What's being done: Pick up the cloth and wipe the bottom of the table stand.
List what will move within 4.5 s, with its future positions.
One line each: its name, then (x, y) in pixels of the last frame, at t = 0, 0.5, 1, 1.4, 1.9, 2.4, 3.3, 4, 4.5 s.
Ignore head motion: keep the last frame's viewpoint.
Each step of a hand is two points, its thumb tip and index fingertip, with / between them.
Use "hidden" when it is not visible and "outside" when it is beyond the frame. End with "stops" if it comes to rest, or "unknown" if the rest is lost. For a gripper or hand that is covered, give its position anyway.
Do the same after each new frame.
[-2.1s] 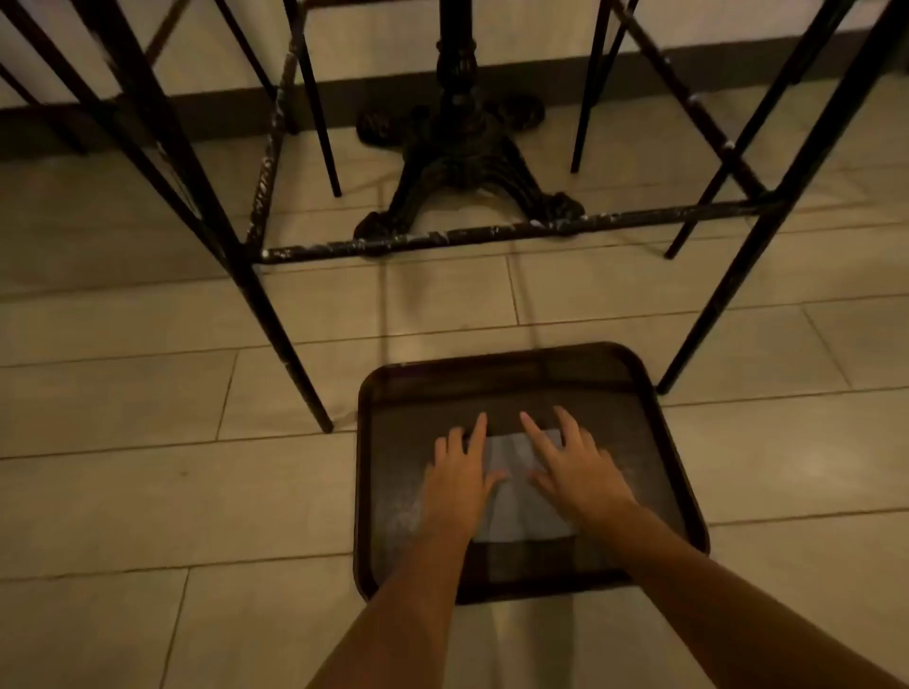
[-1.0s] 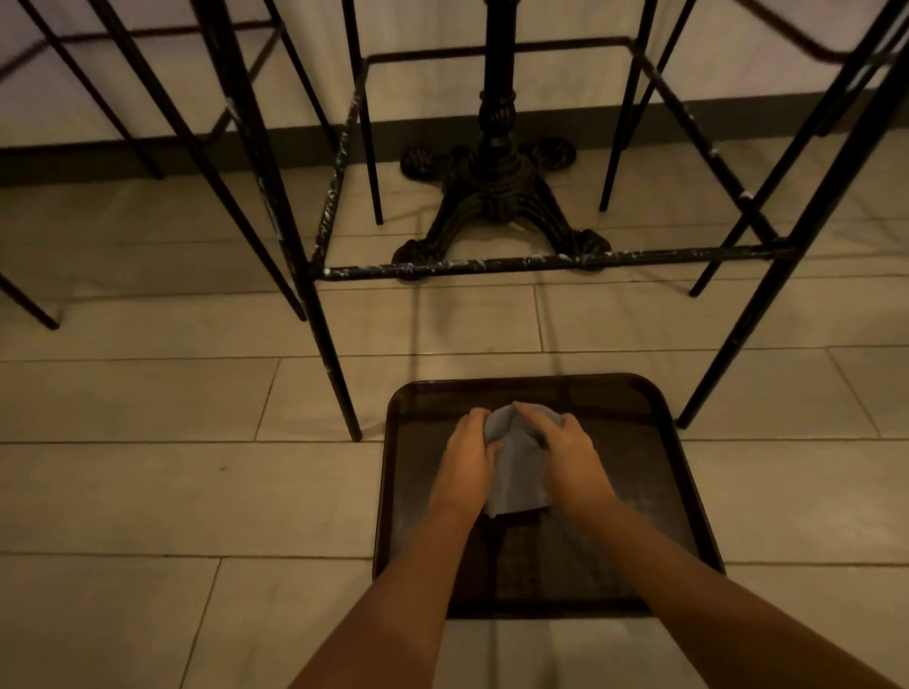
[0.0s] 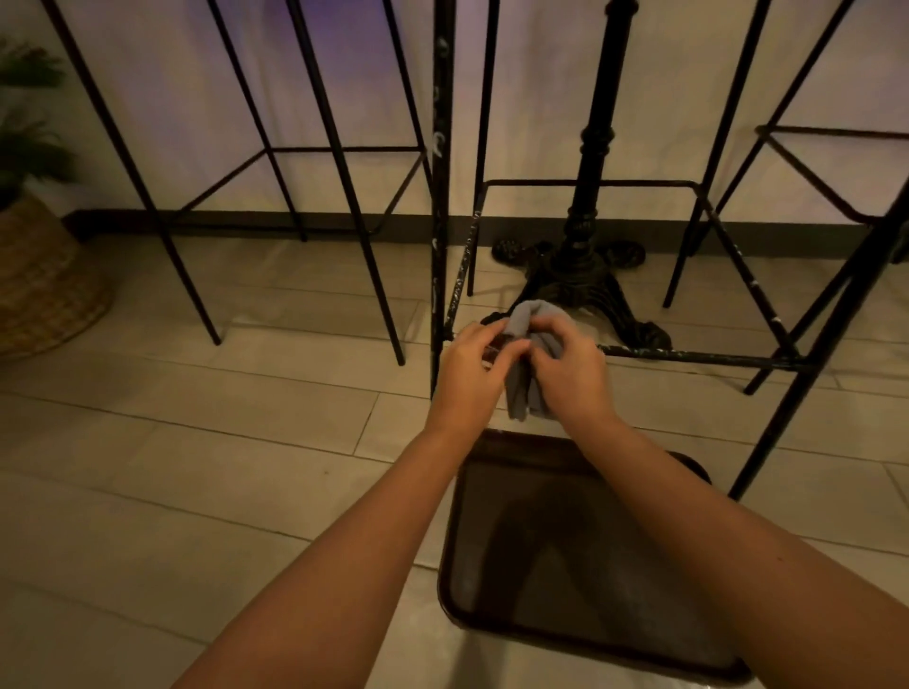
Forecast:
grey cloth: (527, 348) (483, 258) (481, 227) (481, 220) (483, 224) (482, 220) (472, 221) stops
left hand: (520, 336)/(512, 312) (394, 271)/(396, 250) (425, 237)/(432, 214) (434, 210)/(445, 192) (457, 215)/(480, 195) (473, 210)/(484, 206) (458, 179)/(481, 196) (460, 183)/(482, 199) (465, 184)/(486, 203)
right hand: (530, 334)/(524, 314) (504, 251)/(504, 232) (498, 219)/(495, 209) (497, 217)/(501, 210) (502, 210)/(504, 202) (497, 205)/(499, 200) (470, 216)/(468, 226) (467, 216)/(476, 212) (465, 226)/(473, 214)

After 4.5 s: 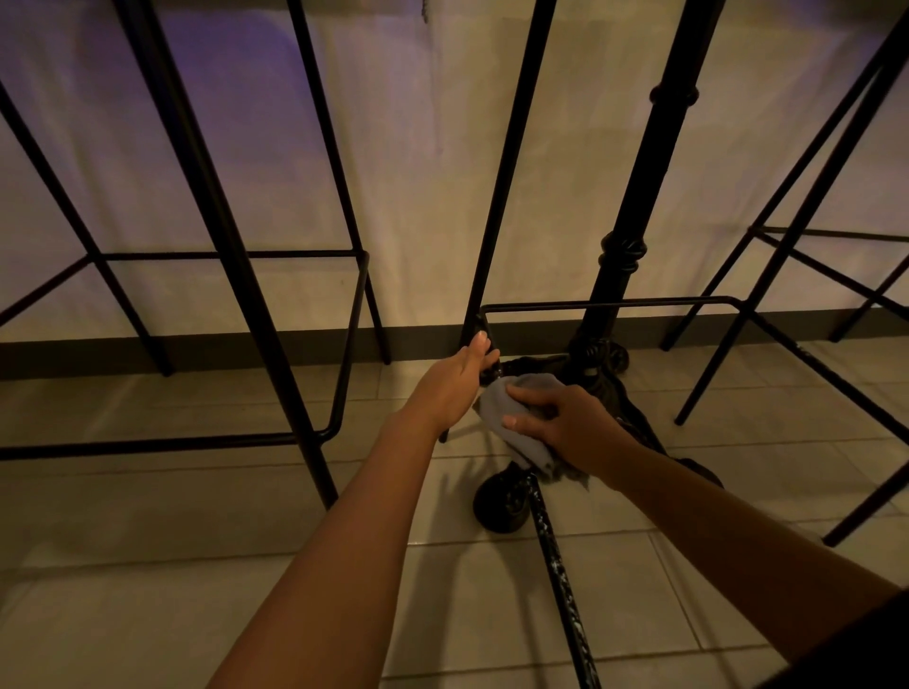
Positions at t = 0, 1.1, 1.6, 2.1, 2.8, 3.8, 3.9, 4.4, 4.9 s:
grey cloth: (520, 422) (504, 390) (503, 395) (511, 412) (505, 392) (518, 431) (523, 443) (536, 472) (532, 476)
left hand: (482, 334)/(502, 351) (473, 325)/(498, 343) (474, 326)/(497, 342) (476, 326)/(497, 342) (475, 327)/(496, 343) (478, 332)/(498, 347) (479, 334)/(500, 347) (482, 341)/(501, 350) (500, 365)/(504, 353)
right hand: (504, 411)/(502, 380) (488, 377)/(488, 367) (492, 372)/(495, 362) (499, 387)/(502, 378) (495, 370)/(495, 358) (504, 409)/(499, 393) (508, 420)/(503, 402) (516, 453)/(514, 426) (503, 464)/(505, 420)

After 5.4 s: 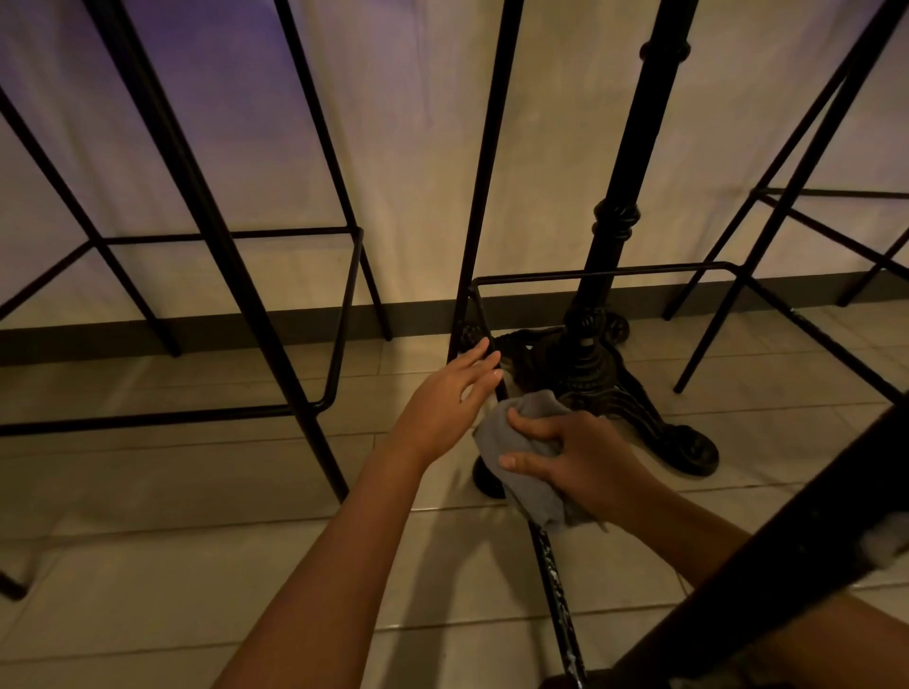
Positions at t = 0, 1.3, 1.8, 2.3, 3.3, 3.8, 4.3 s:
grey cloth: (527, 459) (525, 474) (533, 496) (523, 467) (538, 519) (541, 543) (541, 541)
left hand: (498, 369)/(502, 347) (498, 364)/(502, 347) (497, 366)/(501, 347) (497, 367)/(501, 349) (516, 395)/(508, 369) (516, 403)/(507, 374) (517, 401)/(505, 378)
right hand: (493, 452)/(494, 399) (511, 477)/(504, 441) (508, 467)/(492, 437) (504, 439)/(498, 405) (521, 521)/(512, 479) (529, 559)/(516, 529) (534, 561)/(518, 523)

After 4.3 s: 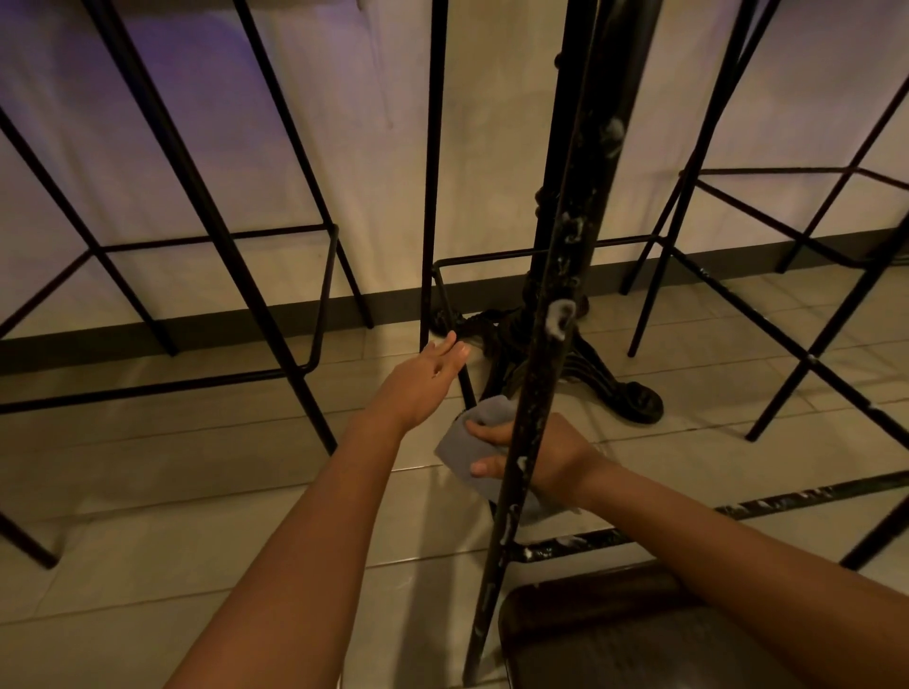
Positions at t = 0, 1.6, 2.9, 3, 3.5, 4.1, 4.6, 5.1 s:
grey cloth: (483, 449) (485, 456) (485, 464) (486, 477) (497, 489) (516, 521) (561, 541) (616, 496)
left hand: (464, 348)/(459, 336) (466, 376)/(466, 351) (472, 382)/(465, 356) (473, 386)/(466, 360) (480, 402)/(474, 375) (476, 412)/(469, 383) (478, 413)/(470, 386) (465, 389)/(452, 348)
right hand: (476, 461)/(466, 439) (470, 466)/(465, 422) (480, 472)/(473, 456) (485, 480)/(476, 463) (481, 490)/(472, 472) (501, 512)/(481, 504) (529, 546)/(510, 510) (592, 472)/(573, 449)

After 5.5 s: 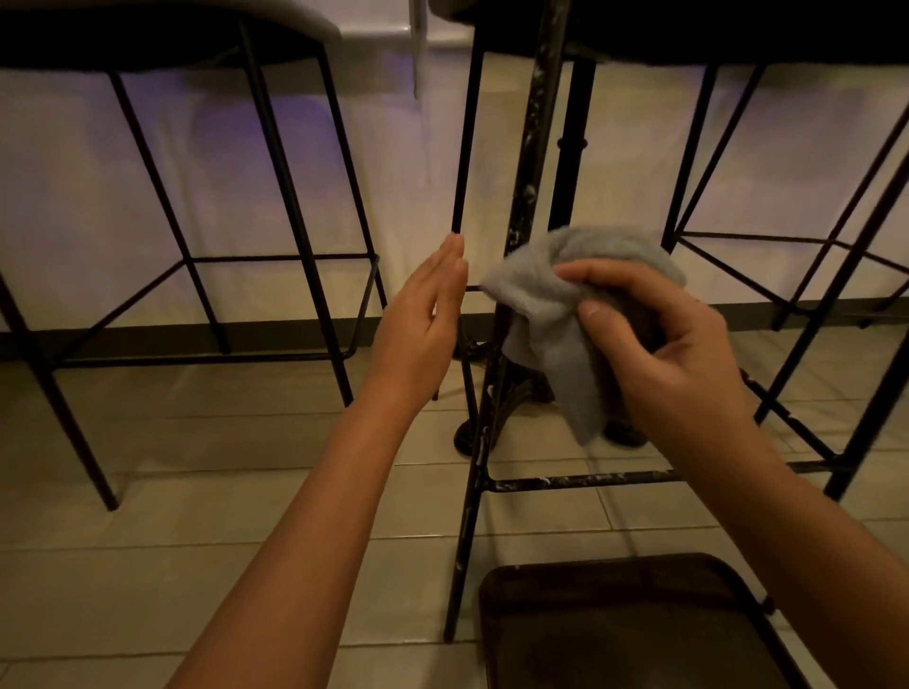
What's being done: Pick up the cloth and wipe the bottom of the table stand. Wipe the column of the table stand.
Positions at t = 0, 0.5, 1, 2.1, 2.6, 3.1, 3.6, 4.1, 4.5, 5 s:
grey cloth: (572, 313) (571, 153) (587, 13) outside outside outside (617, 39) (653, 22) (637, 10) (633, 29)
left hand: (461, 265)/(460, 230) (512, 95)/(472, 6) outside outside outside outside outside outside outside outside
right hand: (577, 304)/(559, 272) (570, 142)/(562, 68) outside outside outside outside outside outside outside outside

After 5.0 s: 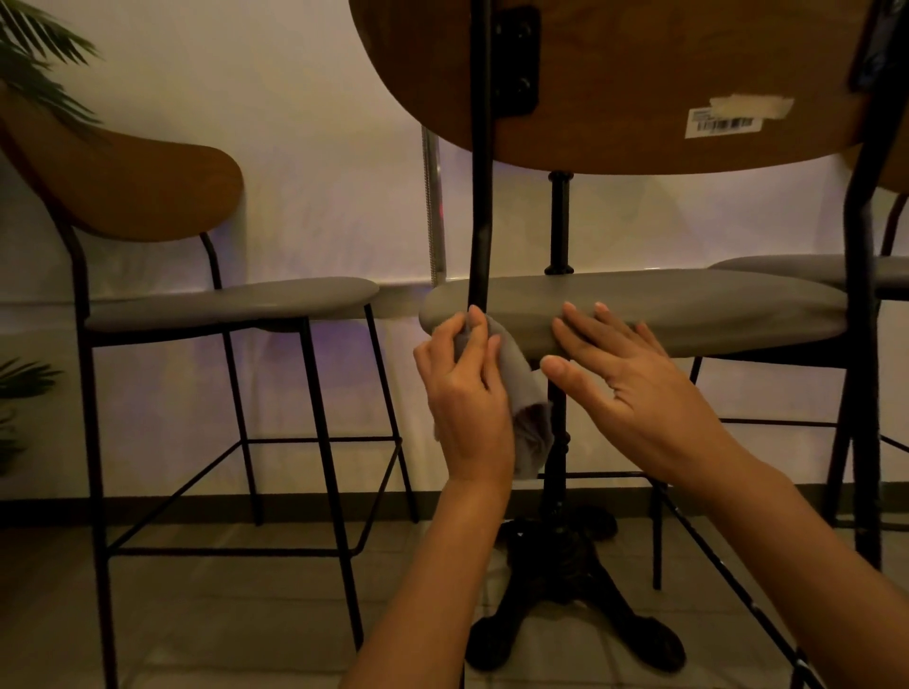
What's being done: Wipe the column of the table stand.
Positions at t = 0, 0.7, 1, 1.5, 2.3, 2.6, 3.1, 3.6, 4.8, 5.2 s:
grey cloth: (514, 391) (510, 361) (515, 364) (508, 364) (508, 404) (509, 392) (526, 384) (502, 418) (503, 427) (498, 463)
left hand: (493, 338)/(477, 308) (493, 333)/(476, 298) (493, 336)/(474, 300) (491, 329)/(477, 305) (484, 375)/(468, 351) (487, 352)/(475, 335) (483, 341)/(481, 330) (482, 384)/(469, 364) (476, 394)/(468, 375) (466, 428)/(462, 410)
right hand: (564, 366)/(549, 307) (557, 370)/(547, 311) (566, 362)/(548, 310) (567, 351)/(547, 309) (531, 345)/(516, 310) (500, 291)/(484, 243) (496, 301)/(471, 257) (476, 312)/(460, 262) (475, 321)/(463, 266) (475, 322)/(462, 266)

